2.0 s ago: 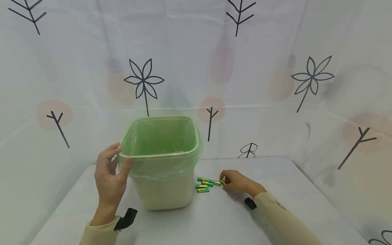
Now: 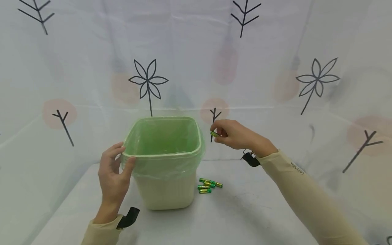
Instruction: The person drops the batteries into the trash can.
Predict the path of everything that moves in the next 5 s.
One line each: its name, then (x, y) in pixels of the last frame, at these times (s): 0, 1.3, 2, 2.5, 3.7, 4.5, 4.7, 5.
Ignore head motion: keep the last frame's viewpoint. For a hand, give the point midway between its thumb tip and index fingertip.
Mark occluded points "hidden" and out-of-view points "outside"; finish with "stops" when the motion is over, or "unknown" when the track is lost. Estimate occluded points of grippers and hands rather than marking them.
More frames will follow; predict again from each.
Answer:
green and gold battery: (216, 135) (171, 131) hidden hidden hidden hidden hidden hidden
right hand: (218, 137) (174, 133) (172, 135) (190, 124) (219, 173) (221, 185) stops

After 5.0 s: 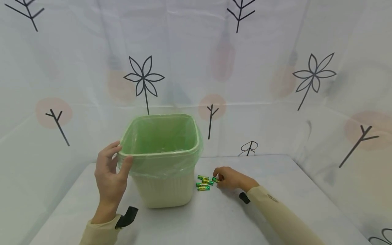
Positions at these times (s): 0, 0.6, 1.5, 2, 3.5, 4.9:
green and gold battery: (217, 180) (216, 180) (222, 159) (215, 135) (168, 132) hidden
right hand: (221, 183) (219, 183) (225, 162) (218, 138) (171, 133) (188, 120)

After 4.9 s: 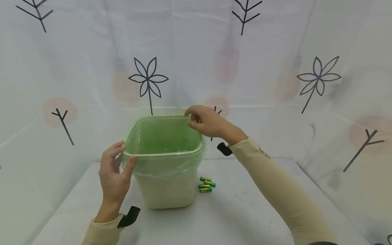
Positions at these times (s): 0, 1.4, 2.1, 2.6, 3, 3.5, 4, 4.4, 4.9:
green and gold battery: (206, 190) (206, 190) (206, 190) (205, 192) (207, 192) (207, 193) (210, 188) (217, 170) (216, 140)
right hand: (192, 121) (211, 182) (209, 193) (211, 194) (212, 196) (211, 197) (215, 192) (221, 173) (219, 143)

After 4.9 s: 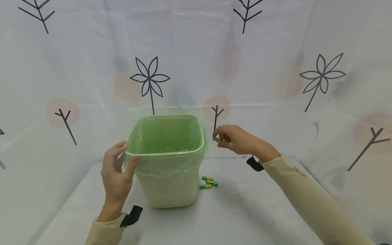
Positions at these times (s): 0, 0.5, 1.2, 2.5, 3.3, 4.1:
green and gold battery: (217, 140) (200, 120) (173, 128) hidden hidden hidden
right hand: (221, 143) (204, 123) (177, 130) (182, 126) (219, 145) (212, 176)

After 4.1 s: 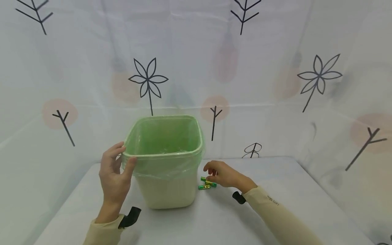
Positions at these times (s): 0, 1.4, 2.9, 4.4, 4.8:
green and gold battery: (205, 187) (204, 188) (209, 187) (190, 128) (177, 132)
right hand: (211, 176) (210, 189) (213, 189) (194, 130) (181, 134)

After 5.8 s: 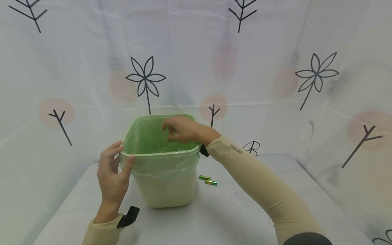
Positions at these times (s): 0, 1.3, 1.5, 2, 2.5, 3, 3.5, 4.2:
right hand: (170, 136) (214, 137) (216, 147) (214, 174) (214, 181) (215, 183) (214, 189) (214, 190)

